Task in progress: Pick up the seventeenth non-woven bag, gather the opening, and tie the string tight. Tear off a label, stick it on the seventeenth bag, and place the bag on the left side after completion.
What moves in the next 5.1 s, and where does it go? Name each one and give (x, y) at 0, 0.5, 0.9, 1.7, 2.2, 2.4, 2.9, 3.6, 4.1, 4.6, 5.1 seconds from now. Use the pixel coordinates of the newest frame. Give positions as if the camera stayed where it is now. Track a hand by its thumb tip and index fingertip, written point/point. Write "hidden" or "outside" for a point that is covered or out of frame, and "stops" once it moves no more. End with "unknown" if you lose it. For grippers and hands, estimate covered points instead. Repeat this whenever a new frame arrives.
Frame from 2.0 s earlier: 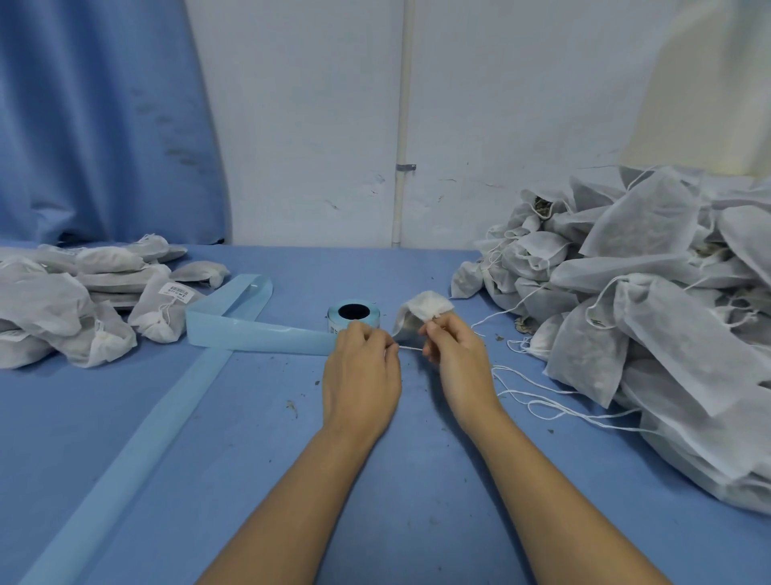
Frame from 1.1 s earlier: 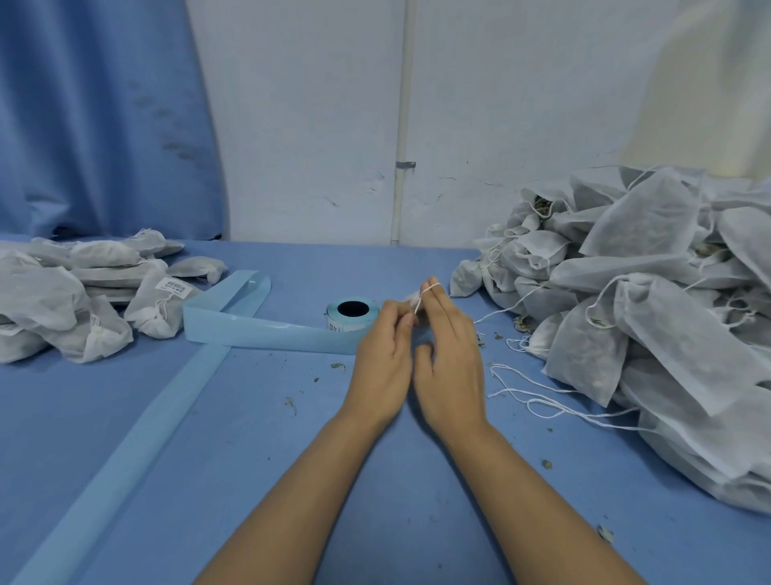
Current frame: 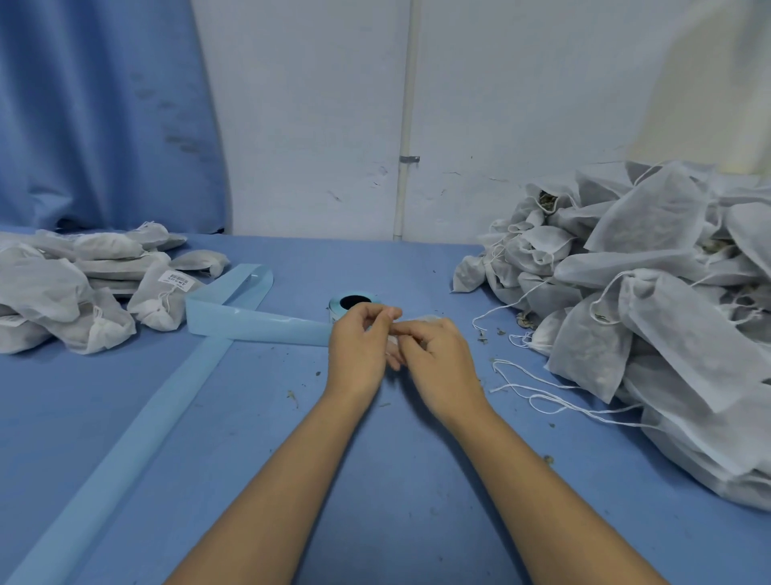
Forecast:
white non-woven drawstring bag: (396, 343) (406, 344) (413, 338) (398, 339) (362, 319) (365, 312) (367, 302) (333, 326) (336, 328) stops
label roll with blue backing strip: (354, 305) (354, 305) (354, 305) (354, 305) (354, 305) (354, 305) (354, 305) (354, 305) (374, 310) (383, 318) (376, 309)
left hand: (389, 311)/(397, 318) (381, 315)/(394, 319) (395, 321)/(403, 333) (363, 341)/(378, 306) (317, 295)/(336, 304) (317, 294)/(335, 306) (371, 298)/(368, 299) (319, 330)/(312, 327) (323, 329)/(317, 328) (322, 333)/(310, 335) (324, 336)/(317, 337)
right hand: (405, 336)/(375, 331) (417, 336)/(385, 321) (427, 308)/(425, 298) (419, 307)/(426, 285) (394, 327)/(395, 330) (390, 325)/(397, 328) (392, 320)/(400, 326) (376, 311)/(355, 288) (356, 303)/(384, 297) (390, 324)/(386, 312) (369, 315)/(364, 305)

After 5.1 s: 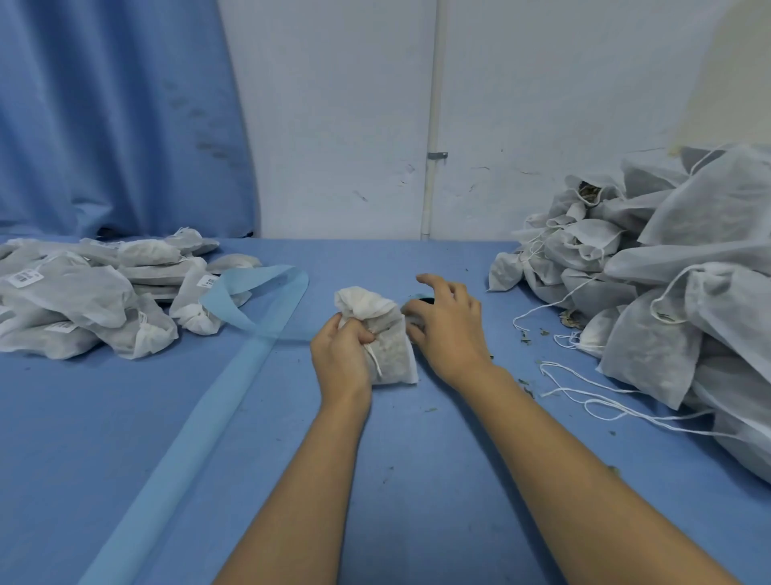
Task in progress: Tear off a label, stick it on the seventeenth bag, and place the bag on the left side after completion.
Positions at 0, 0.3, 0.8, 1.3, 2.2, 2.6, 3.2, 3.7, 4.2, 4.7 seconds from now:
white non-woven drawstring bag: (379, 335) (406, 349) (400, 359) (403, 360) (392, 342) (382, 320) (386, 317) (386, 316) (396, 316) (420, 294)
label roll with blue backing strip: (422, 311) (431, 311) (431, 311) (433, 311) (439, 313) stops
white barcode label: hidden hidden (437, 329) (438, 329) (443, 325) (425, 318) (425, 333) (407, 359) (414, 347) (428, 329)
left hand: (364, 339)/(360, 341) (395, 351)/(399, 343) (391, 357)/(410, 341) (395, 361)/(412, 346) (378, 344)/(381, 338) (386, 317)/(384, 302) (392, 312)/(389, 296) (388, 314)/(388, 298) (401, 314)/(402, 301) (421, 304)/(423, 301)
right hand: (407, 317)/(401, 306) (425, 322)/(420, 324) (421, 339)/(437, 308) (432, 332)/(436, 315) (440, 324)/(450, 326) (427, 322)/(438, 320) (423, 335)/(430, 326) (407, 346)/(415, 295) (412, 334)/(436, 289) (425, 312)/(428, 306)

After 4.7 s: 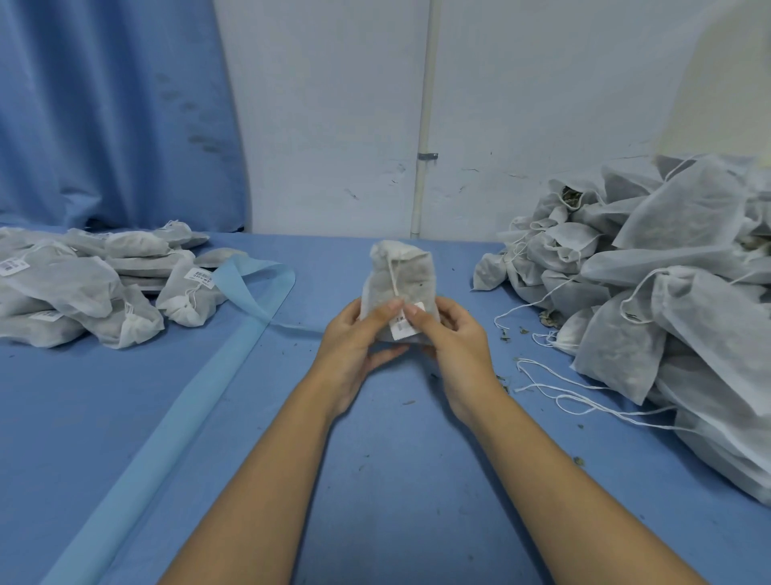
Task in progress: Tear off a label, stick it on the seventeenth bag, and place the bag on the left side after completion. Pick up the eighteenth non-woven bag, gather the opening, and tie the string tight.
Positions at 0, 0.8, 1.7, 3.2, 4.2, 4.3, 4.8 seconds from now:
white non-woven drawstring bag: (400, 289) (368, 279) (123, 256) stops
white non-woven drawstring bag: (658, 264) (658, 264) (658, 264) (511, 329) (467, 321) (467, 322) (437, 302)
label roll with blue backing strip: (415, 307) (415, 307) hidden (417, 307) (329, 313) stops
white barcode label: (406, 323) (374, 291) (97, 247) stops
left hand: (401, 299)/(404, 297) (357, 289)/(359, 299) (443, 286)/(464, 278) (428, 319)/(425, 305) (415, 319)/(415, 323) (413, 326)/(416, 328) (411, 323)/(426, 322)
right hand: (405, 308)/(410, 302) (422, 302)/(420, 308) (520, 294)/(531, 277) (446, 334)/(432, 346) (414, 343)/(393, 337) (414, 342)/(400, 351) (431, 307)/(411, 316)

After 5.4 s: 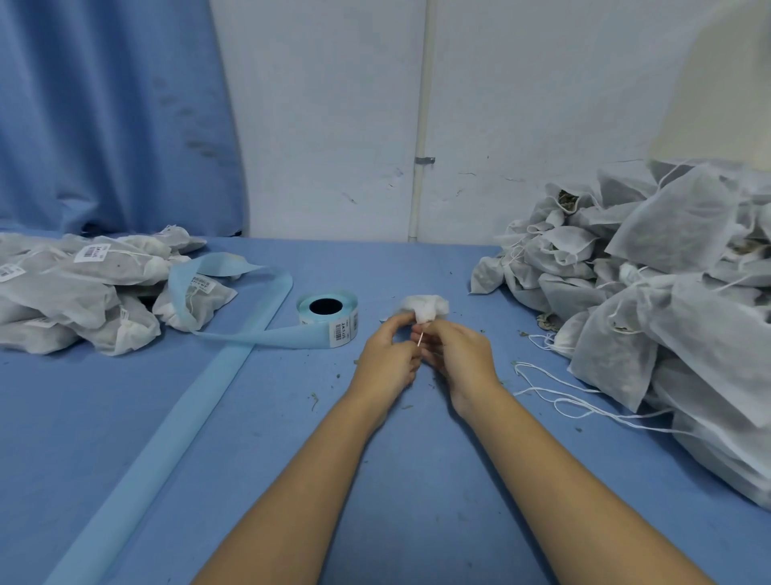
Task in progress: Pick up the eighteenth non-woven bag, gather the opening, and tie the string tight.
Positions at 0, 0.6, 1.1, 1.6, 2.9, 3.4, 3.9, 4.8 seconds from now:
white non-woven drawstring bag: (425, 309) (420, 308) (410, 292) (412, 324) (408, 326) (407, 328) (409, 325) (385, 311)
left hand: (410, 352)/(427, 317) (386, 324)/(383, 335) (406, 309)/(421, 310) (388, 308)/(395, 324) (389, 314)/(400, 324) (395, 325)/(403, 333) (387, 327)/(394, 319) (354, 293)/(363, 293)
right hand: (422, 331)/(413, 328) (437, 322)/(431, 333) (424, 339)/(407, 299) (421, 349)/(402, 300) (421, 321)/(411, 300) (436, 304)/(430, 292) (443, 303)/(445, 281) (409, 325)/(406, 327)

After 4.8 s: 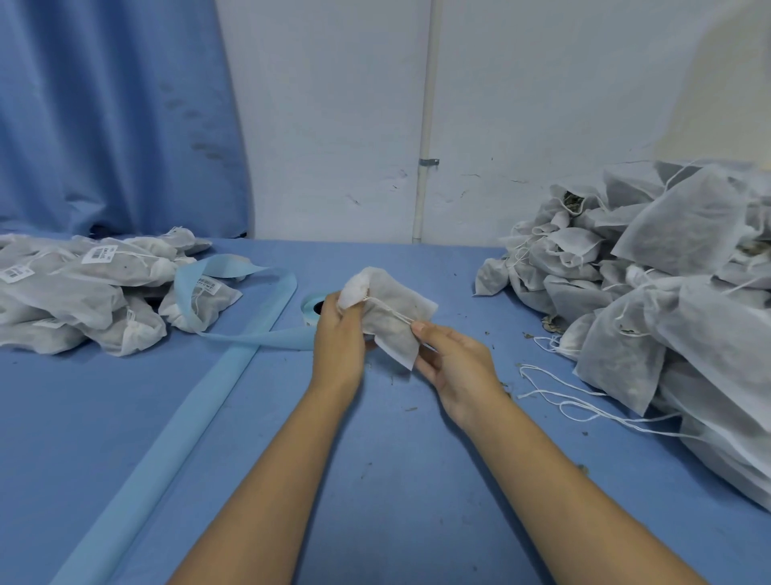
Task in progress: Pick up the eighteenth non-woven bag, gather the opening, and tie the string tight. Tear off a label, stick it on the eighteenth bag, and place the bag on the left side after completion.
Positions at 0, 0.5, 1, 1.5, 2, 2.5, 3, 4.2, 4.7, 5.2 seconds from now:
white non-woven drawstring bag: (389, 312) (384, 309) (361, 308) (353, 340) (342, 343) (357, 346) (360, 355) (361, 350) (356, 323) (361, 323)
label roll with blue backing strip: (316, 314) (316, 314) (316, 314) (325, 308) (329, 306) (352, 307) (354, 304) (367, 312) stops
white barcode label: hidden hidden hidden hidden hidden hidden (390, 318) (397, 329) (405, 316) (379, 349)
left hand: (358, 294)/(367, 294) (392, 304)/(344, 296) (362, 306)/(360, 296) (328, 323)/(333, 345) (317, 323)/(325, 335) (347, 329)/(342, 345) (352, 353)/(344, 346) (348, 344)/(334, 349) (354, 324)/(357, 301) (365, 328)/(365, 311)
right hand: (412, 326)/(410, 329) (412, 326)/(408, 329) (395, 345)/(399, 341) (398, 360)/(384, 359) (392, 350)/(382, 331) (375, 333)/(386, 310) (379, 338)/(378, 308) (395, 330)/(403, 335) (407, 322)/(410, 321) (386, 344)/(387, 340)

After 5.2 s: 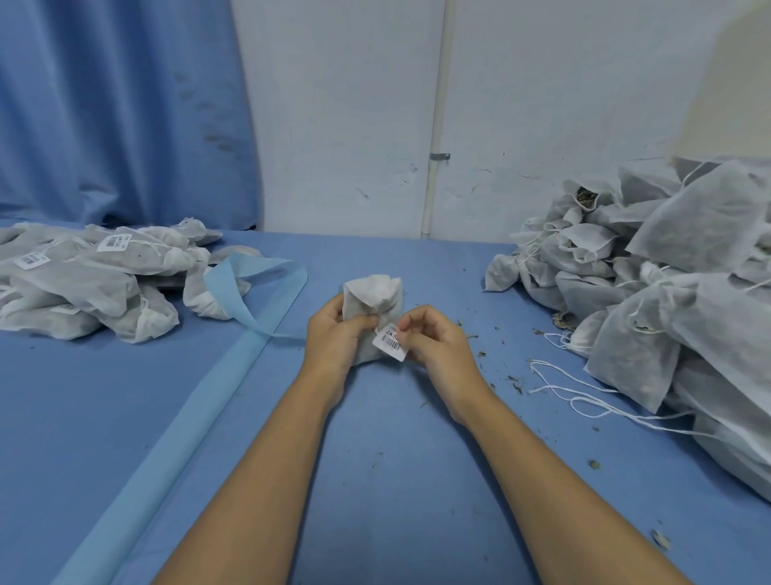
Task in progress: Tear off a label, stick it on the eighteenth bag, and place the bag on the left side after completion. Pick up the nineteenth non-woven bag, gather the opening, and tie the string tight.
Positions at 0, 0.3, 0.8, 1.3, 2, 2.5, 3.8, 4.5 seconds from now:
white non-woven drawstring bag: (372, 315) (371, 316) (384, 317) (405, 290) (374, 275) (202, 238) stops
white non-woven drawstring bag: hidden hidden hidden hidden hidden hidden (475, 254) (469, 294)
white barcode label: (390, 341) (389, 341) (393, 347) (414, 316) (381, 291) hidden hidden hidden
left hand: (376, 321)/(377, 303) (374, 320)/(376, 303) (385, 321)/(390, 302) (405, 306)/(405, 305) (365, 289)/(366, 295) (404, 297)/(420, 281) (465, 256)/(441, 243) (422, 316)/(437, 317)
right hand: (397, 337)/(398, 332) (395, 333)/(386, 317) (383, 336)/(416, 297) (406, 308)/(406, 311) (431, 296)/(409, 305) (428, 316)/(417, 314) (451, 316)/(451, 306) (455, 304)/(442, 306)

